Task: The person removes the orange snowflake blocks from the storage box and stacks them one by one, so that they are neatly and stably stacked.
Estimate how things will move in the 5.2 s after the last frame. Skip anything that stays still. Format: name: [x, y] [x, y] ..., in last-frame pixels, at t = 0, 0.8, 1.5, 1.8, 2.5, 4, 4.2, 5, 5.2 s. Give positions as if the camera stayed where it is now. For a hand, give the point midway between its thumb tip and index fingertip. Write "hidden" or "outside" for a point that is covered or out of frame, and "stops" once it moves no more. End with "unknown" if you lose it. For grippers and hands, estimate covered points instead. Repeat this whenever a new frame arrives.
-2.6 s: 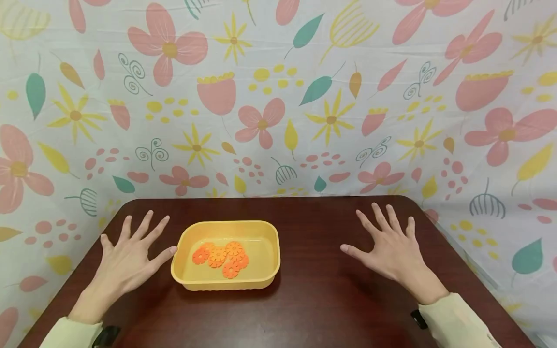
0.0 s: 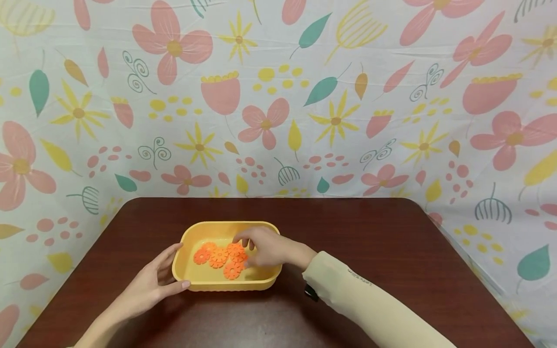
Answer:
orange snowflake block: [231, 272] [231, 272] [231, 272] [231, 272] [230, 271] [231, 264] [233, 260] [274, 238] [288, 236]
right hand: [247, 255] [245, 268] [243, 272] [244, 272] [241, 271] [243, 263] [245, 259] [287, 237] [299, 237]

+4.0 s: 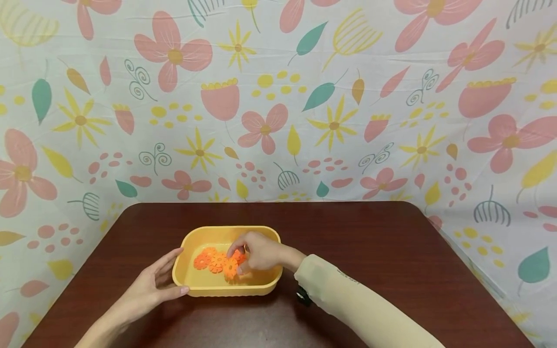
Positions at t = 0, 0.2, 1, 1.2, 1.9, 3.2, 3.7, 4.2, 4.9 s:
orange snowflake block: [231, 268] [233, 263] [274, 241] [288, 239] [317, 242] [326, 248] stops
right hand: [243, 267] [244, 263] [286, 241] [298, 240] [329, 242] [338, 248] [339, 251] [340, 251] [332, 249]

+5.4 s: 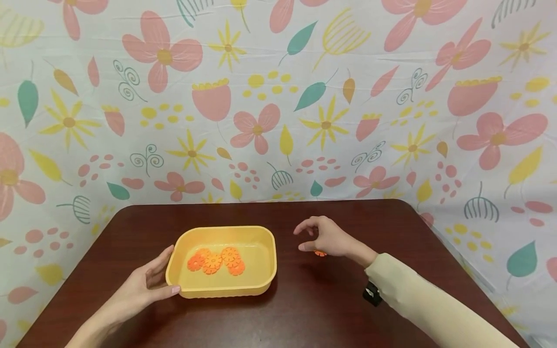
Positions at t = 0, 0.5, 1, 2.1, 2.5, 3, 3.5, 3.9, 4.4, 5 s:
orange snowflake block: [213, 262] [213, 262] [213, 262] [213, 262] [213, 262] [213, 262] [214, 264] [214, 264] [218, 265] [228, 256]
right hand: [306, 242] [278, 238] [251, 247] [227, 259] [223, 262] [221, 262] [225, 265] [224, 266] [227, 266] [237, 258]

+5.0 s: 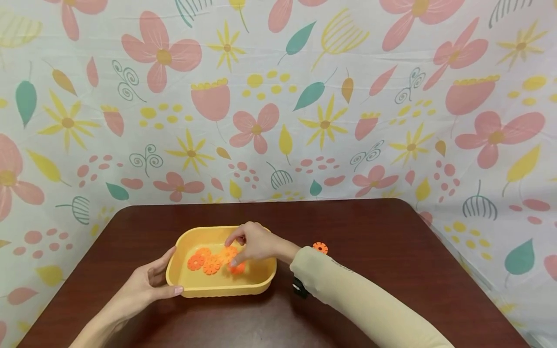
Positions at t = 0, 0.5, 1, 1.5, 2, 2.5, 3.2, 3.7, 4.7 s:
orange snowflake block: [228, 255] [242, 244] [260, 238] [289, 234] [312, 239] [323, 246] stops
right hand: [237, 258] [251, 246] [270, 240] [298, 236] [321, 241] [333, 246] [331, 248] stops

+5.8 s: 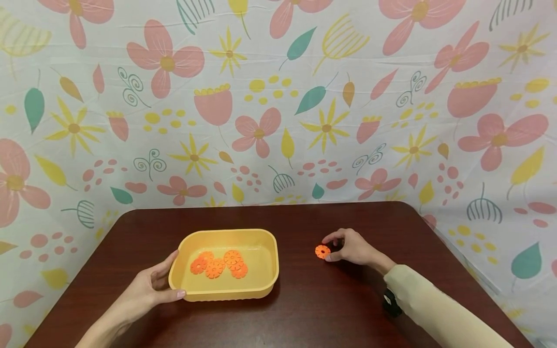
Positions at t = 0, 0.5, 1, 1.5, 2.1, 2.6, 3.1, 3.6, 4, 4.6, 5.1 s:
right hand: [333, 251] [326, 249] [314, 247] [291, 245] [271, 248] [257, 256] [245, 262] [231, 267] [227, 269] [223, 272] [223, 273]

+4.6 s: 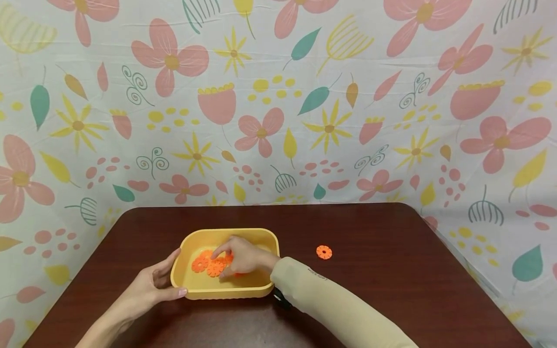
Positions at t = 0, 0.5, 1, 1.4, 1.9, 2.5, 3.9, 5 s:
orange snowflake block: [215, 269] [215, 269] [216, 271] [216, 271] [217, 270] [219, 263] [259, 244] [309, 243]
right hand: [225, 270] [225, 272] [226, 273] [226, 273] [226, 271] [229, 266] [267, 246] [318, 244]

